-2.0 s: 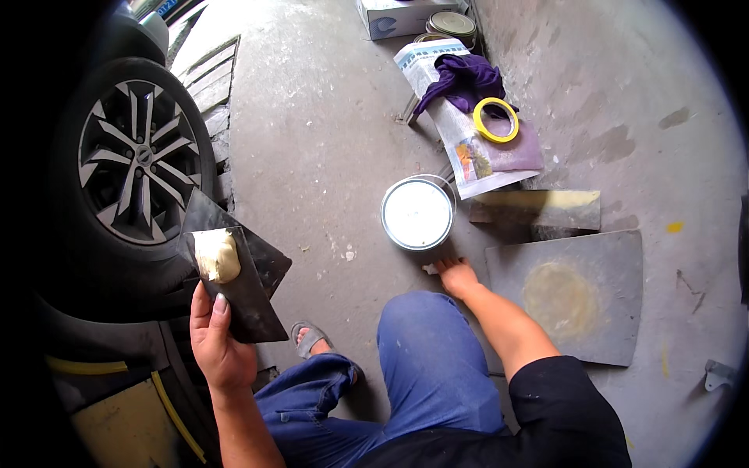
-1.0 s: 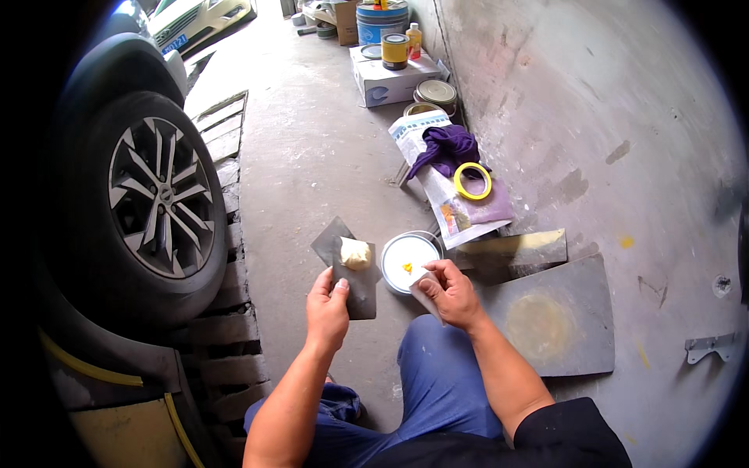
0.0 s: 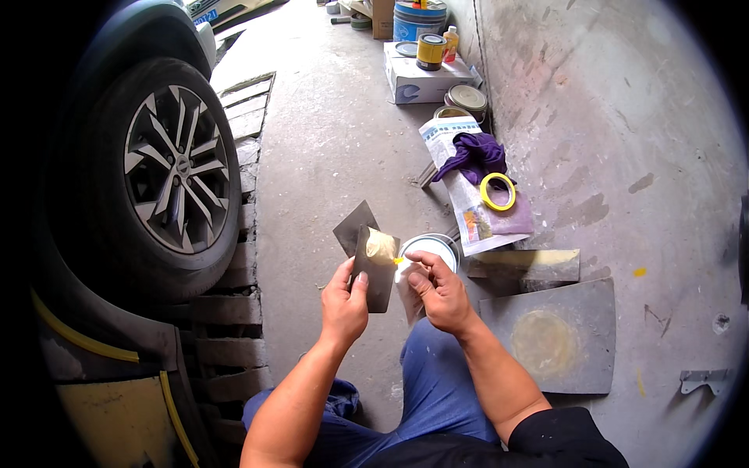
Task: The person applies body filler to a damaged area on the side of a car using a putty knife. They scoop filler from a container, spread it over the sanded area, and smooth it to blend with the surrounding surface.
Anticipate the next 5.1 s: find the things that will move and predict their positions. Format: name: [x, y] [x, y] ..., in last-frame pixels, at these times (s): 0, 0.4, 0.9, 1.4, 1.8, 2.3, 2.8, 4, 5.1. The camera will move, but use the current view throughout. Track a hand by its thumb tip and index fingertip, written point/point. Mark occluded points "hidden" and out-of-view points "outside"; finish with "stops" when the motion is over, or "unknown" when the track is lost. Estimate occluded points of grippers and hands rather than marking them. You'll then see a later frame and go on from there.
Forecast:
dark steel filler palette blade: [376, 269] [383, 272] [386, 272] [387, 273] [387, 278] [378, 282] [350, 282] hidden hidden
steel putty spreader blade: [356, 228] [367, 230] [371, 230] [369, 228] [377, 229] [375, 227] [339, 231] hidden hidden
white hardener tube with yellow tip: [411, 289] [418, 290] [423, 289] [423, 290] [435, 287] [446, 263] [414, 264] hidden hidden
left hand: [364, 274]/[363, 257] [372, 277]/[372, 258] [374, 278]/[374, 259] [375, 279]/[376, 259] [373, 279]/[380, 259] [361, 284]/[368, 261] [333, 291]/[336, 266] unknown
right hand: [412, 278]/[408, 259] [421, 271]/[411, 263] [421, 270]/[415, 268] [421, 271]/[416, 269] [444, 266]/[436, 251] [445, 251]/[448, 241] [414, 274]/[417, 278] unknown

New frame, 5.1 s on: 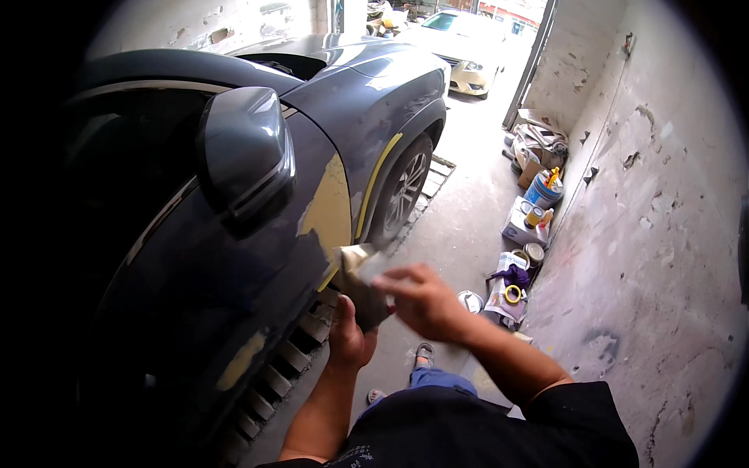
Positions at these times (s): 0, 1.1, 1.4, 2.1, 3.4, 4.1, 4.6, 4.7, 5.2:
dark steel filler palette blade: [363, 290] [369, 273] [397, 271] [374, 286] [377, 270] [381, 302] [348, 279] [349, 283] [357, 283]
steel putty spreader blade: [379, 273] [412, 321] [434, 294] [387, 265] [410, 304] [403, 264] [367, 268] [383, 275] [429, 256]
left hand: [362, 306]/[362, 281] [357, 289]/[365, 261] [382, 304]/[387, 282] [349, 289]/[367, 267] [368, 295]/[374, 268] [345, 297]/[382, 283] [335, 287]/[351, 273] [328, 285]/[351, 269] [324, 291]/[357, 266]
right hand: [408, 300]/[382, 282] [425, 313]/[413, 291] [435, 277]/[421, 255] [412, 294]/[394, 275] [411, 294]/[401, 274] [424, 272]/[398, 262] [397, 288]/[372, 272] [407, 292]/[381, 277] [437, 273]/[426, 250]

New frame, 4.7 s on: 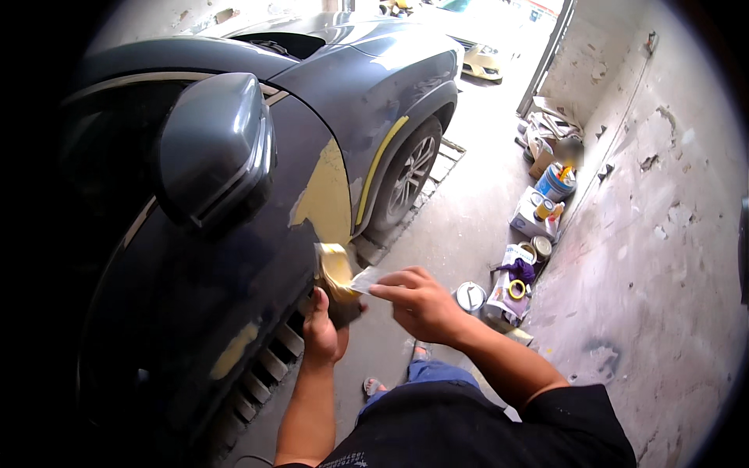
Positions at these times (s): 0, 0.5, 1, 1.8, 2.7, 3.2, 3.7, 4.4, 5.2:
dark steel filler palette blade: [337, 285] [342, 290] [358, 271] [362, 327] [350, 317] [340, 285] [365, 315] [336, 290] [356, 321]
steel putty spreader blade: [372, 281] [424, 262] [394, 310] [382, 302] [370, 284] [405, 321] [409, 285] [352, 269] [445, 293]
left hand: [314, 288]/[340, 270] [305, 299]/[345, 269] [345, 300]/[358, 268] [324, 319]/[373, 308] [309, 302]/[356, 284] [318, 294]/[343, 267] [330, 310]/[369, 296] [323, 301]/[337, 286] [315, 309]/[365, 297]
right hand: [399, 300]/[368, 285] [433, 281]/[422, 255] [396, 297]/[385, 275] [411, 314]/[382, 308] [408, 300]/[372, 297] [415, 307]/[404, 284] [428, 300]/[408, 282] [382, 293]/[357, 274] [449, 286]/[430, 263]

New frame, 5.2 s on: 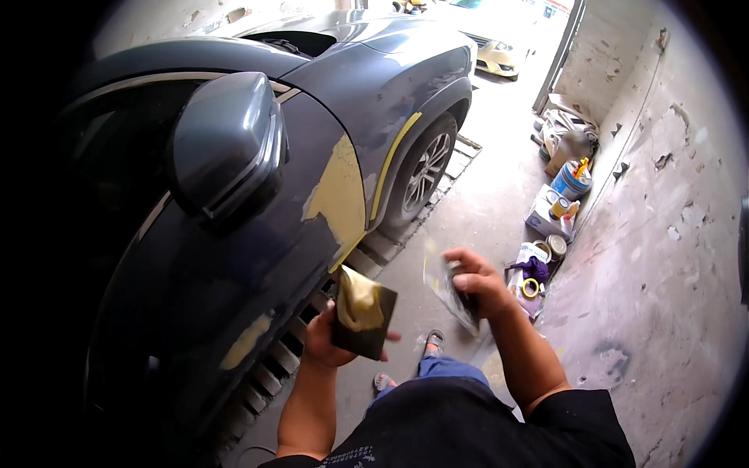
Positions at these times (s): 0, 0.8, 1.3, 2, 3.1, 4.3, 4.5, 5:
dark steel filler palette blade: [363, 314] [382, 315] [379, 307] [382, 309] [372, 319] [377, 292] [356, 276] [358, 313]
steel putty spreader blade: [451, 288] [420, 286] [450, 268] [438, 271] [388, 280] [407, 242] [375, 272] [375, 281]
left hand: [323, 301]/[372, 290] [349, 305]/[389, 301] [344, 301]/[384, 288] [353, 301]/[388, 289] [328, 303]/[380, 289] [338, 288]/[378, 272] [335, 283]/[359, 263] [321, 295]/[364, 281]
right hand: [455, 281]/[437, 258] [445, 298]/[430, 271] [466, 286]/[446, 268] [456, 290]/[442, 258] [428, 299]/[395, 289] [428, 265]/[407, 247] [403, 292]/[381, 275] [416, 301]/[383, 293]

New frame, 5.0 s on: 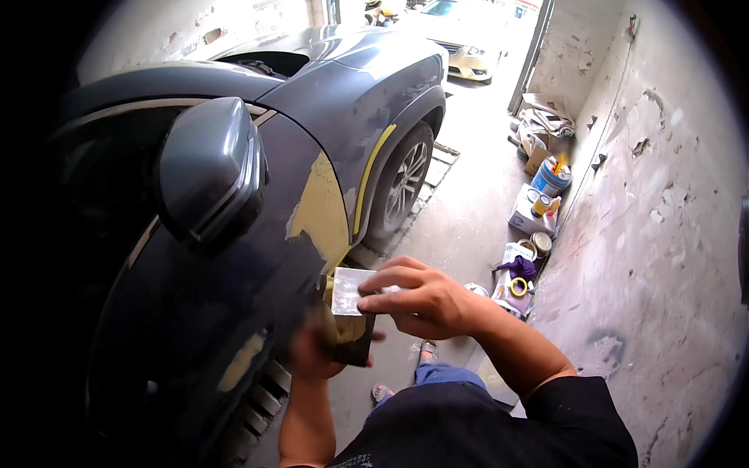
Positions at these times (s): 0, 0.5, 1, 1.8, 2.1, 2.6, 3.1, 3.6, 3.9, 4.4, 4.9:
dark steel filler palette blade: [348, 324] [339, 284] [356, 324] [333, 298] [358, 332] [360, 288] [370, 321] [356, 293] [369, 324] [364, 289] [366, 333]
steel putty spreader blade: [360, 291] [397, 324] [377, 300] [365, 296] [370, 281] [393, 313] [394, 282] [370, 268] [389, 290] [409, 324] [387, 311]
left hand: [311, 308]/[351, 292] [350, 307]/[345, 282] [321, 309]/[365, 306] [313, 303]/[337, 283] [312, 320]/[362, 299] [356, 312]/[356, 283] [326, 313]/[372, 299] [352, 309]/[355, 283] [333, 313]/[375, 291] [350, 307]/[363, 272] [331, 319]/[378, 305]
right hand: [402, 307]/[369, 301] [407, 314]/[397, 290] [413, 304]/[391, 289] [396, 311]/[366, 300] [406, 296]/[376, 291] [395, 304]/[384, 282] [412, 297]/[387, 283] [395, 298]/[375, 280] [427, 302]/[397, 297] [423, 318]/[412, 294] [423, 316]/[397, 305]

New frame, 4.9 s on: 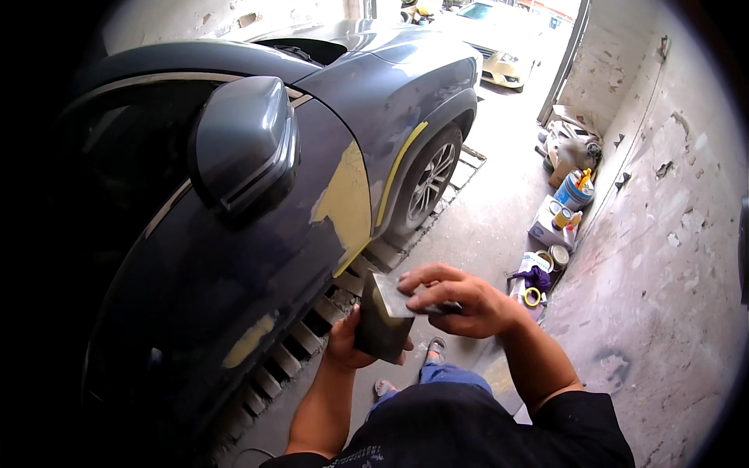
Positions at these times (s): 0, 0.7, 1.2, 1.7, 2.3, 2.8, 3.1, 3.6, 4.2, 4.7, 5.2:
dark steel filler palette blade: [383, 321] [369, 283] [381, 312] [379, 276] [380, 306] [359, 281] [371, 316] [368, 272] [372, 316] [361, 283] [378, 315]
steel putty spreader blade: [407, 298] [391, 257] [399, 270] [410, 309] [410, 266] [378, 273] [391, 277] [411, 317] [396, 291] [392, 270] [392, 272]
left hand: [350, 303]/[397, 294] [355, 297]/[370, 279] [340, 297]/[391, 285] [365, 293]/[383, 267] [344, 297]/[386, 286] [349, 295]/[362, 277] [334, 296]/[384, 287] [344, 292]/[373, 258] [332, 299]/[381, 291] [358, 289]/[358, 269] [341, 293]/[387, 283]
right hand: [442, 308]/[419, 293] [416, 288]/[393, 269] [433, 287]/[404, 277] [415, 303]/[409, 283] [427, 282]/[405, 267] [404, 298]/[383, 281] [427, 297]/[396, 290] [423, 307]/[414, 284] [422, 310]/[398, 297] [414, 294]/[392, 276] [430, 290]/[399, 283]

